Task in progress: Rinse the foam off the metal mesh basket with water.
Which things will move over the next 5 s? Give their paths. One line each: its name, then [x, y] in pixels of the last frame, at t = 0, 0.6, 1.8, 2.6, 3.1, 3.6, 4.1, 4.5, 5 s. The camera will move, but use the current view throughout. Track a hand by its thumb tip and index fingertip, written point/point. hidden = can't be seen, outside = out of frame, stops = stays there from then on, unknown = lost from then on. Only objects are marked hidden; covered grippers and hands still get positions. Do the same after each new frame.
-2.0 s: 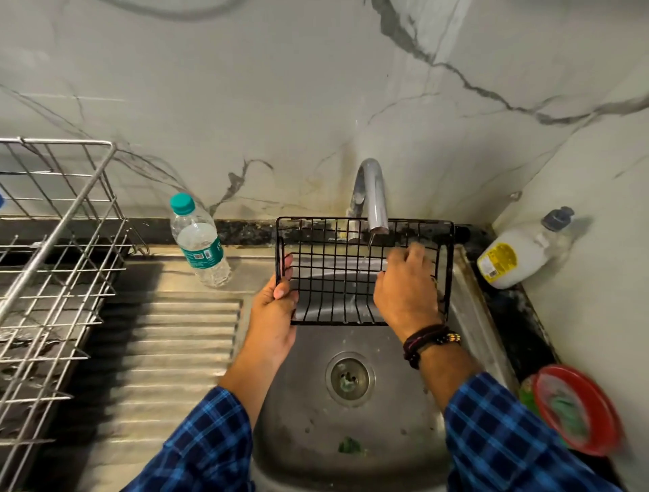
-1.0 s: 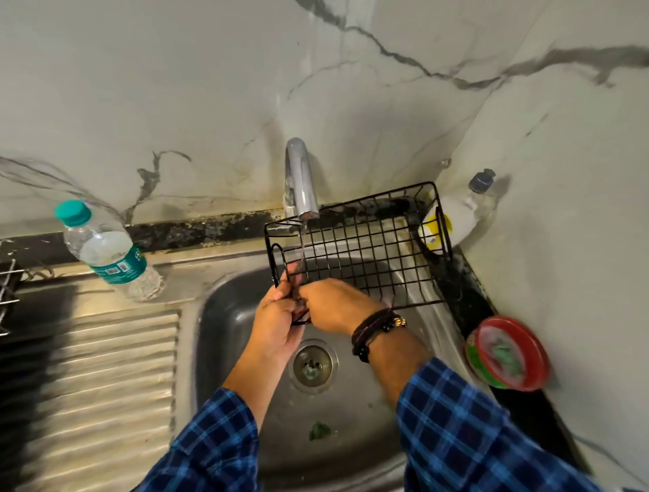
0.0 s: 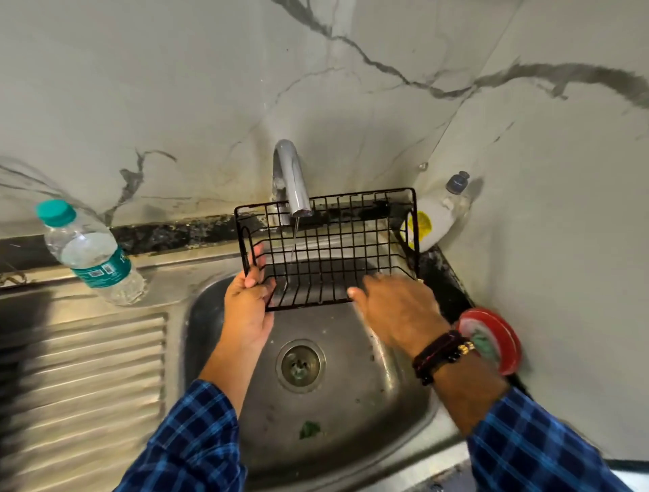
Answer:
black wire mesh basket: [330, 249] [276, 252] [295, 281] [279, 280] [271, 272] [315, 270] [344, 286] [320, 289] [310, 300]
left hand: [273, 291]/[268, 264] [215, 301]/[194, 256] [228, 348]/[223, 296] [217, 336]/[228, 322] [219, 341]/[199, 302] [247, 319]/[253, 289] [267, 319]/[270, 277] [248, 318]/[253, 268] [226, 287]/[249, 303]
right hand: [351, 288]/[363, 290] [260, 306]/[254, 288] [242, 253]/[227, 256] [166, 328]/[160, 296] [291, 313]/[294, 304] [272, 323]/[286, 333] [300, 249]/[290, 240] [404, 230]/[374, 244] [343, 309]/[345, 277]

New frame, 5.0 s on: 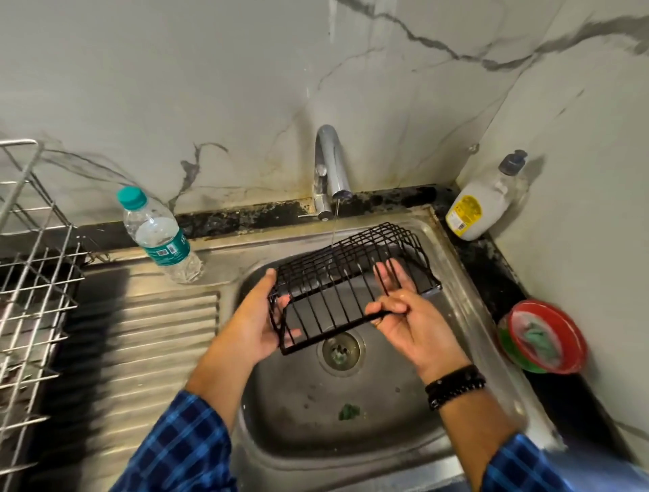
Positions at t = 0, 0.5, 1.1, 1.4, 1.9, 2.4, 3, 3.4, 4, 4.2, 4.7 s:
black wire mesh basket: [350, 284] [346, 261] [338, 241] [356, 253] [348, 260] [359, 250] [373, 245] [360, 241] [357, 274] [355, 268] [358, 257]
left hand: [272, 268]/[292, 286] [292, 256]/[292, 253] [262, 242]/[276, 241] [275, 244]/[291, 243] [266, 257]/[277, 250] [273, 244]/[288, 246] [298, 235]/[317, 236] [287, 238]/[309, 235] [275, 257]/[300, 251] [274, 247]/[299, 247] [270, 238]/[295, 241]
right hand: [384, 293]/[385, 261] [429, 259]/[461, 233] [375, 249]/[395, 215] [295, 258]/[303, 214] [364, 204]/[400, 197] [279, 206]/[299, 213] [318, 292]/[304, 250] [395, 281]/[385, 242] [412, 200]/[410, 222] [368, 205]/[377, 220] [327, 248]/[330, 203]

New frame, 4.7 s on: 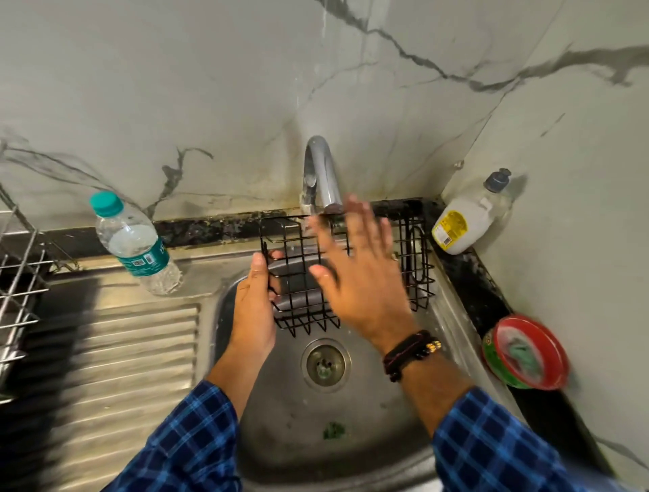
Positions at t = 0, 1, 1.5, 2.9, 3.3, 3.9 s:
black wire mesh basket: [348, 271] [309, 252] [330, 247] [302, 315] [314, 321] [316, 279]
left hand: [257, 249]/[283, 253] [228, 275]/[265, 276] [246, 270]/[270, 295] [267, 274]/[270, 267] [308, 348]/[283, 370] [249, 303]/[240, 282]
right hand: [317, 262]/[320, 215] [298, 299]/[311, 253] [308, 325]/[283, 293] [342, 231]/[337, 255] [352, 242]/[349, 279] [381, 273]/[376, 263]

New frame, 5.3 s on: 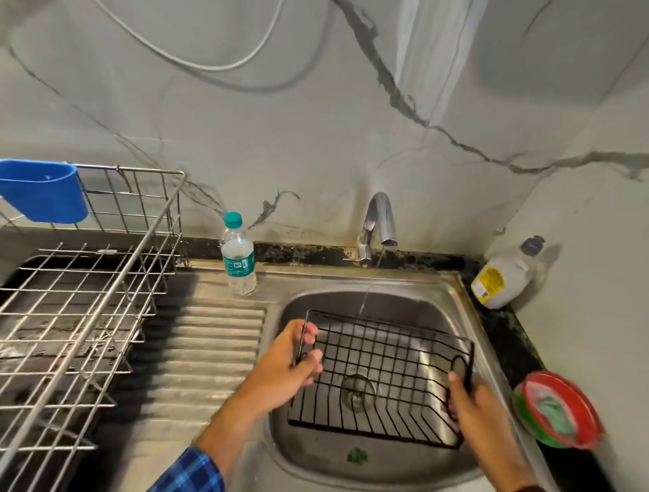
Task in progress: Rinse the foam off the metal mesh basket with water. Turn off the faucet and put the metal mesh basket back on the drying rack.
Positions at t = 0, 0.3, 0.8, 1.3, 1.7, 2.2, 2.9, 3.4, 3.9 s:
black wire mesh basket: [381, 378] [379, 407] [367, 393] [365, 393] [376, 393] [351, 378] outside outside outside
left hand: [318, 353]/[320, 338] [326, 369]/[317, 366] [346, 256]/[350, 260] [367, 244]/[367, 242] [331, 302]/[329, 299] [235, 328]/[253, 341] outside outside outside
right hand: [448, 375]/[445, 389] [446, 394]/[445, 408] [428, 408]/[424, 409] [428, 400]/[424, 406] [438, 397]/[433, 402] [430, 366]/[428, 376] outside [61, 375]/[71, 374] [71, 363]/[60, 368]

